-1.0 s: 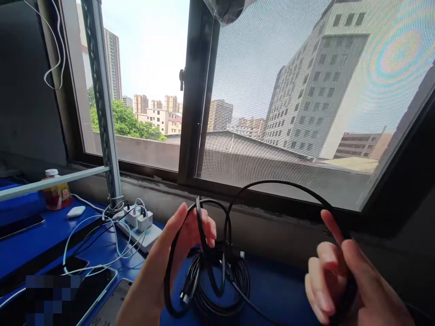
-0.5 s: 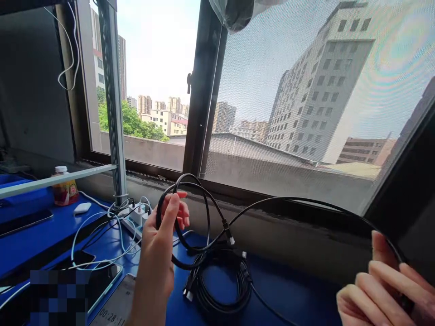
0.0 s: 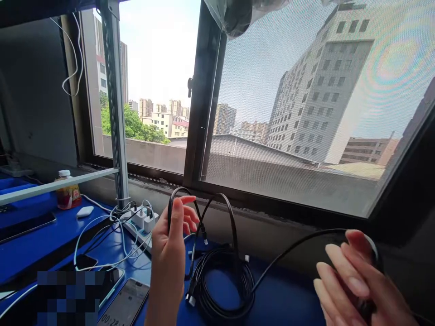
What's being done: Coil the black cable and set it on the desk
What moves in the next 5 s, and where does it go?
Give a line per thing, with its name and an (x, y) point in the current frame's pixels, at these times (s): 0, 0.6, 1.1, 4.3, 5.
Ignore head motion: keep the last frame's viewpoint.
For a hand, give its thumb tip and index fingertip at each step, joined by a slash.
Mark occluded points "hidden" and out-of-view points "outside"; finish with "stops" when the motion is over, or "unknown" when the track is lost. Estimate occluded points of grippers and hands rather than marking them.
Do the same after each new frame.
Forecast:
black cable: (255, 258) (224, 239) (185, 238) (275, 253) (298, 233)
left hand: (184, 193)/(194, 206) (206, 217)/(224, 221) (226, 224)/(238, 241) (243, 222)/(243, 244) (261, 223)/(271, 229)
right hand: (333, 235)/(321, 221) (246, 239)/(245, 207) (202, 251)/(188, 230) (283, 229)/(289, 224) (316, 240)/(329, 228)

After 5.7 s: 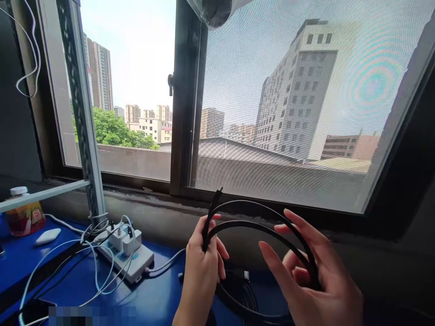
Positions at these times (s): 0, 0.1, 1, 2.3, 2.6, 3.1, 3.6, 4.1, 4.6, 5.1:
black cable: (262, 258) (261, 261) (265, 273) (268, 283) (269, 286) (264, 283) (264, 283) (258, 283) (246, 281) (254, 286)
left hand: (222, 222)/(218, 219) (222, 222)/(216, 218) (231, 218)/(233, 225) (238, 224)/(239, 228) (244, 222)/(238, 251) (250, 230)/(249, 251) (250, 229)/(249, 248) (247, 227)/(248, 246) (237, 225)/(241, 244) (243, 229)/(242, 254)
right hand: (263, 235)/(278, 213) (265, 235)/(274, 214) (281, 235)/(276, 221) (272, 240)/(262, 229) (274, 241)/(264, 228) (270, 237)/(263, 230) (269, 238)/(261, 235) (266, 235)/(259, 233) (256, 235)/(252, 233) (259, 245)/(258, 244)

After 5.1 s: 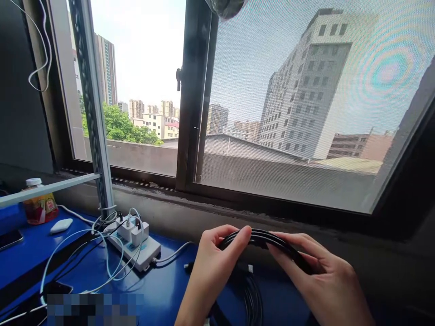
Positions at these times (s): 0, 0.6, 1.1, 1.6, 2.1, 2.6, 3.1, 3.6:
black cable: (265, 276) (270, 288) (266, 292) (274, 309) (279, 316) (233, 293) stops
left hand: (252, 223)/(249, 248) (244, 217)/(220, 253) (253, 221)/(229, 261) (263, 227)/(239, 266) (233, 251)/(232, 264) (207, 272)/(215, 273) (207, 243)/(208, 238) (201, 284)/(202, 266)
right hand: (267, 239)/(265, 238) (258, 252)/(259, 258) (268, 245)/(257, 242) (248, 258)/(245, 251) (258, 233)/(265, 226) (232, 249)/(233, 249) (234, 248)/(235, 246) (260, 260)/(260, 259)

